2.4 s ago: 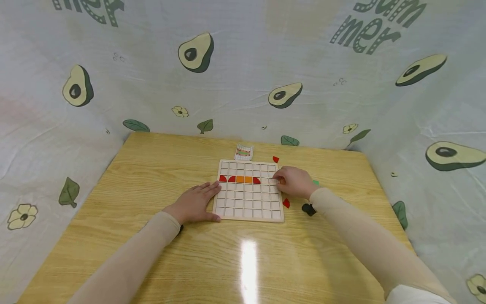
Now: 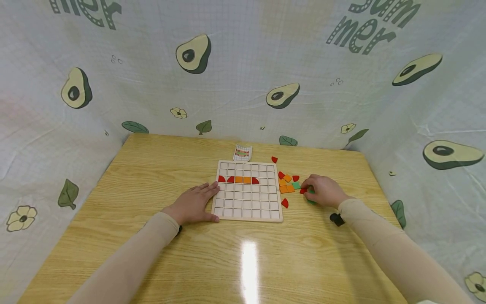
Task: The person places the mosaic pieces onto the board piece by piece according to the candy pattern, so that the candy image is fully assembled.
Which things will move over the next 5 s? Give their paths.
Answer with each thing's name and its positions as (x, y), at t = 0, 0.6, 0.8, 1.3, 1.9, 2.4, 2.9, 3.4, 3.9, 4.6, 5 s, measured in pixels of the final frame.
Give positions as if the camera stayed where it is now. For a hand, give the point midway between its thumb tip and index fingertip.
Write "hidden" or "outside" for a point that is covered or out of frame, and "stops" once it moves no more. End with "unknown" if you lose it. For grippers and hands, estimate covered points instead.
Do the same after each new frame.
red quarter-circle tile: (303, 191) (303, 189) (302, 187) (282, 180) (263, 181) stops
right hand: (307, 194) (307, 192) (305, 190) (285, 183) (265, 183) (266, 182) (296, 185) (298, 190) (296, 189) stops

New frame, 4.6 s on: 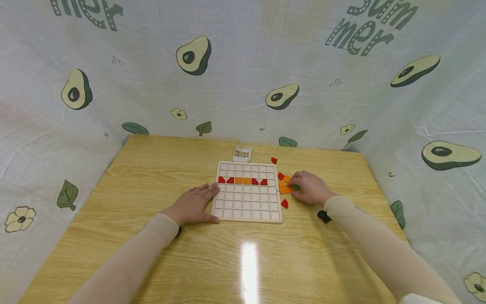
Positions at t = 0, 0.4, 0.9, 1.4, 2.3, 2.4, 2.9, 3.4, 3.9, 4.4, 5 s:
orange square tile: (289, 190) (290, 190) (290, 191) (290, 190) (244, 183) (238, 184) (225, 186) (221, 188) stops
right hand: (293, 191) (292, 192) (293, 192) (293, 191) (245, 185) (238, 186) (225, 187) (221, 189) (221, 189) (222, 188) (229, 189)

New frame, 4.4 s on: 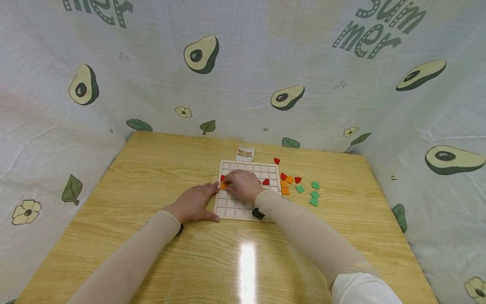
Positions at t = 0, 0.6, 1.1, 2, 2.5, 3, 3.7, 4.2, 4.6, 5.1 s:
green square tile: (314, 202) (314, 202) (314, 202) (314, 202) (314, 201) (311, 201) (258, 188) (236, 186) stops
right hand: (225, 187) (232, 188) (280, 191) (318, 206) (317, 205) (315, 204) (260, 189) (237, 188) stops

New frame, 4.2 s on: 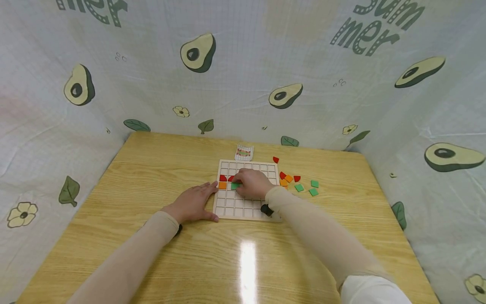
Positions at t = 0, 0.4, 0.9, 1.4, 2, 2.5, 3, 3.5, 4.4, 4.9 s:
green square tile: (314, 192) (314, 192) (314, 192) (314, 192) (314, 192) (315, 193) (314, 195) (313, 195) (274, 185) (243, 186)
right hand: (235, 187) (232, 187) (232, 187) (272, 192) (321, 196) (318, 196) (318, 197) (317, 198) (275, 187) (243, 187)

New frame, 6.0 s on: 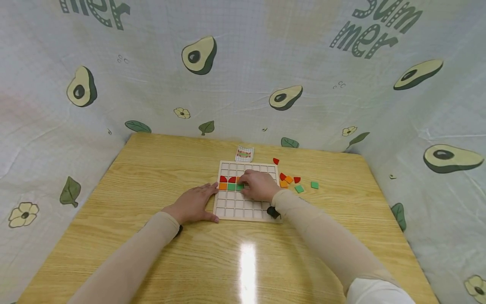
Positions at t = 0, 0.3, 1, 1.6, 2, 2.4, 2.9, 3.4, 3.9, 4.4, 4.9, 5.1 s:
green square tile: (299, 189) (299, 189) (300, 189) (299, 191) (300, 191) (300, 191) (285, 185) (252, 187) (249, 188) stops
right hand: (241, 189) (258, 187) (303, 192) (302, 193) (303, 193) (303, 193) (287, 187) (254, 188) (251, 189) (253, 189) (296, 186) (314, 187)

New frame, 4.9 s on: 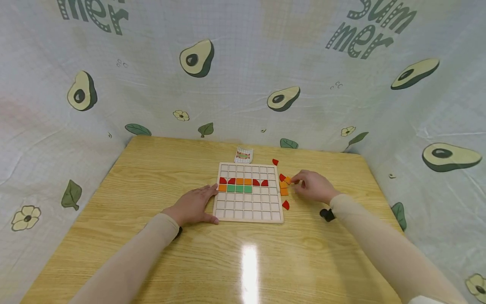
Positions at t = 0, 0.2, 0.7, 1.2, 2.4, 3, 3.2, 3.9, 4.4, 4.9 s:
green square tile: (314, 185) (314, 185) (315, 185) (315, 185) (314, 185) (313, 185) (310, 184) (267, 185) (257, 190) (257, 190)
right hand: (295, 187) (313, 187) (320, 187) (320, 187) (319, 187) (318, 187) (314, 185) (269, 188) (259, 192) (258, 192)

